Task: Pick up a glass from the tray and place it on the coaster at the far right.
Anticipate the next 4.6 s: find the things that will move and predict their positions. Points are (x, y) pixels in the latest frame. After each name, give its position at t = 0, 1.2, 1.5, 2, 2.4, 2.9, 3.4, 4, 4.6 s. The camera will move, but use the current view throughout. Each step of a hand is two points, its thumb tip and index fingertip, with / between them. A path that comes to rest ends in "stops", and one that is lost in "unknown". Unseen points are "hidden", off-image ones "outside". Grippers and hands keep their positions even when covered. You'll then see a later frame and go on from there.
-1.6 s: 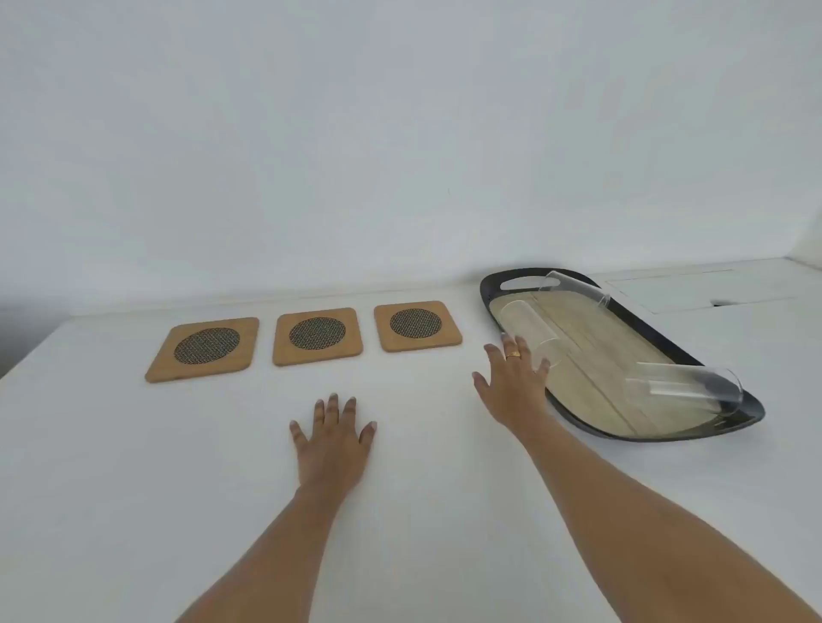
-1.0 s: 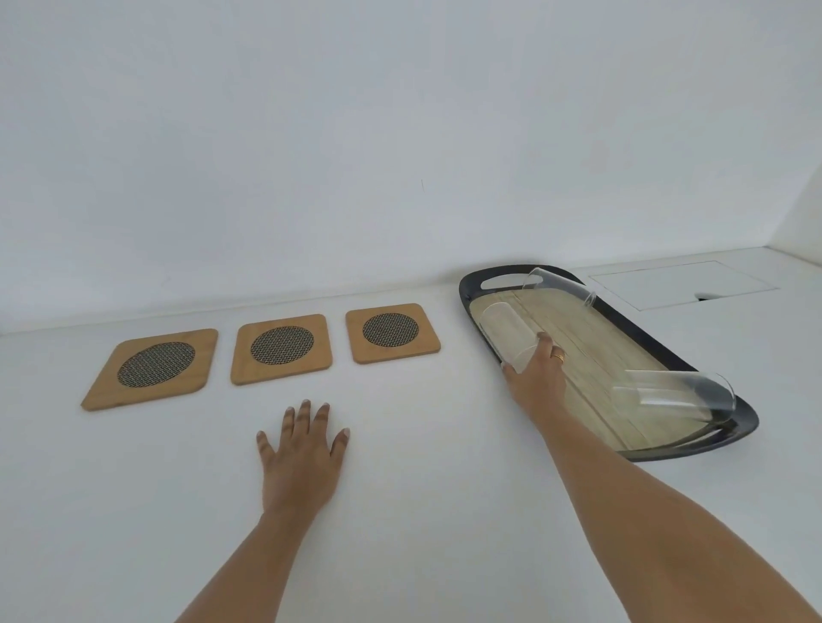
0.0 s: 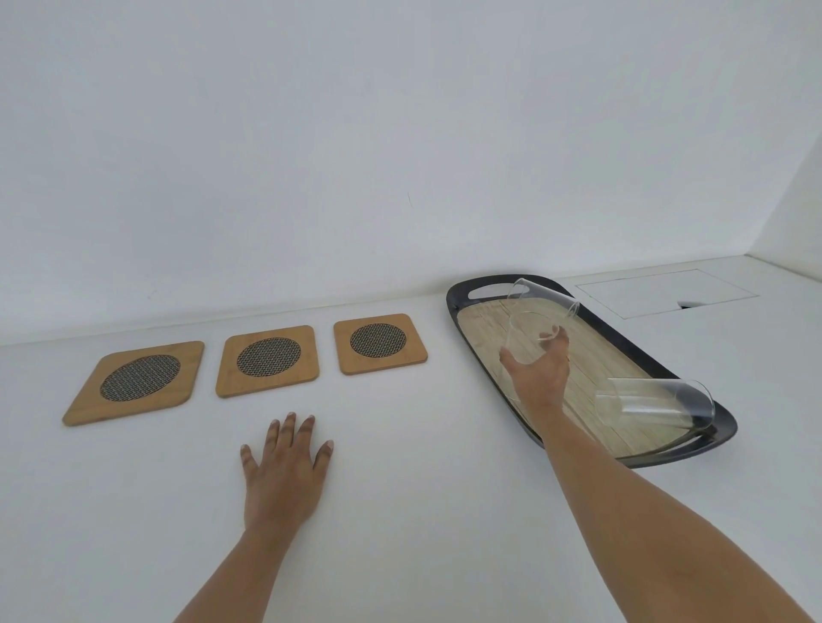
clear drinking glass: (529, 329) (476, 313) (462, 302) (443, 323) (420, 315) (386, 307) (374, 309) stops
left hand: (324, 439)/(307, 409) (325, 439)/(308, 409) (325, 438)/(307, 408) (326, 437)/(309, 408) (306, 417)/(281, 394) stops
right hand: (501, 352)/(552, 328) (456, 319)/(488, 313) (453, 310)/(497, 299) (450, 289)/(458, 295) (415, 290)/(436, 297) (363, 303)/(405, 284) (353, 309)/(392, 285) (362, 343)/(394, 319) (364, 345)/(393, 322)

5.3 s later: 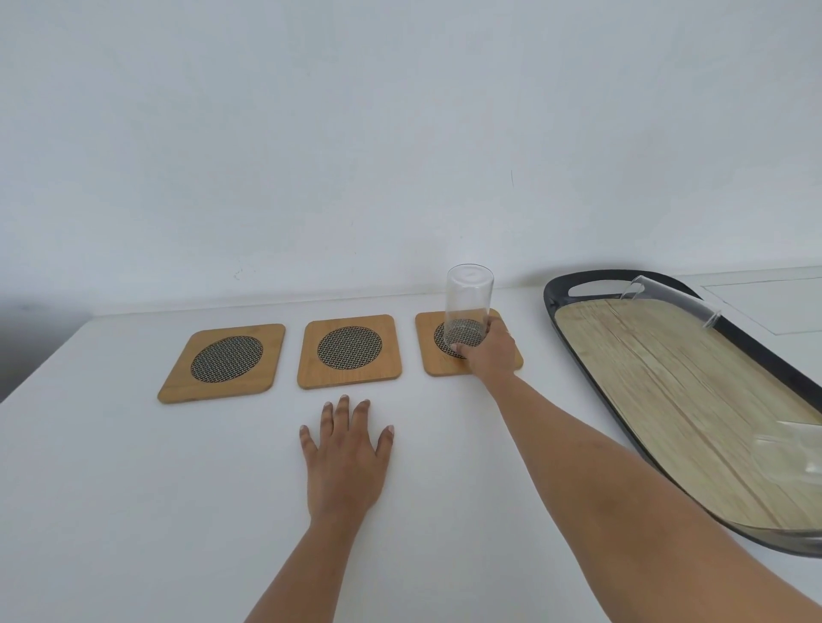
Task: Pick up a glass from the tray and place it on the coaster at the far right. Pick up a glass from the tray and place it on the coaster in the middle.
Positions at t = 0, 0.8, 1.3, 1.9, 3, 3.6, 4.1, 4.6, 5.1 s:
clear drinking glass: (791, 453) (791, 453) (791, 453) outside (670, 337) (579, 301) (588, 310) (521, 329) (398, 315)
left hand: (385, 423)/(362, 394) (460, 425)/(428, 395) (484, 436)/(455, 403) (487, 437)/(458, 403) (489, 436)/(461, 402) (486, 435)/(460, 401) (477, 436)/(452, 402) (365, 439)/(339, 409) (302, 438)/(277, 410)
right hand: (450, 346)/(484, 324) (601, 364)/(616, 343) (755, 410)/(775, 403) (786, 442)/outside (698, 323)/(668, 331) (591, 331)/(629, 309) (622, 304)/(632, 303) (545, 295)/(525, 296) (366, 306)/(413, 280)

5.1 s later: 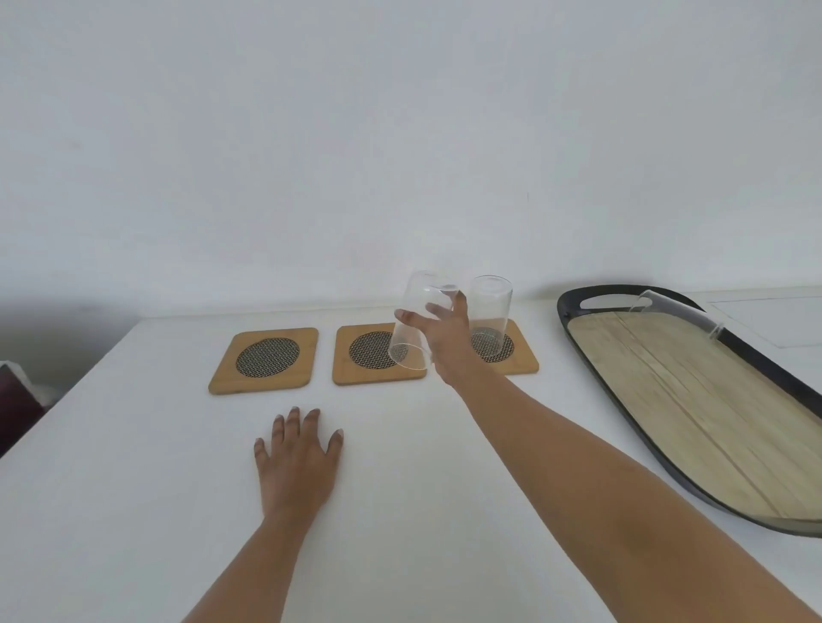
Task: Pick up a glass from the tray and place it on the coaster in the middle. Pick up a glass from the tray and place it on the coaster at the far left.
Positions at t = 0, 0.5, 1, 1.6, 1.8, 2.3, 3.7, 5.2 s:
clear drinking glass: (421, 320) (379, 316) (371, 319) stops
clear drinking glass: (677, 316) (677, 316) (677, 316) (677, 316) (677, 316) (677, 316) (677, 316) (651, 323)
left hand: (336, 427)/(312, 404) (334, 426)/(310, 402) (331, 428)/(308, 406) (330, 429)/(306, 406) (330, 428)/(307, 406) (331, 429)/(308, 406) (384, 431)/(361, 406) (550, 399)/(528, 371)
right hand: (396, 310)/(435, 289) (351, 321)/(389, 290) (349, 334)/(387, 298) (358, 353)/(386, 329) (356, 355)/(383, 328) (358, 356)/(385, 330) (458, 384)/(465, 362) (655, 349)/(681, 309)

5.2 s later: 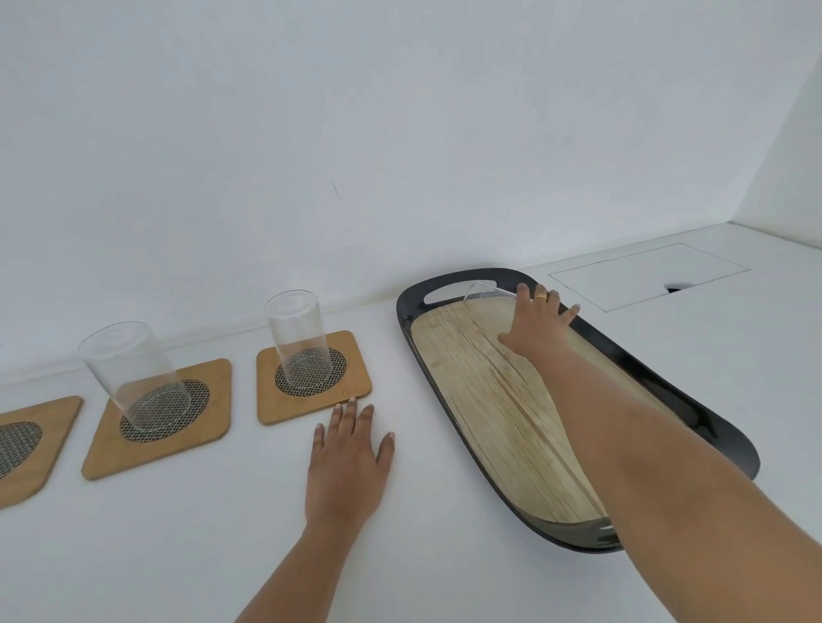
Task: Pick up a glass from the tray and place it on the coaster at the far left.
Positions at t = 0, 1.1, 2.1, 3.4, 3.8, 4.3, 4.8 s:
clear drinking glass: (503, 306) (515, 325) (313, 407) outside outside outside outside
left hand: (386, 427)/(365, 394) (347, 494)/(332, 450) outside/(22, 600) outside outside outside outside
right hand: (503, 336)/(523, 289) (503, 330)/(553, 313) (338, 375)/(302, 372) outside outside outside outside/(7, 419)

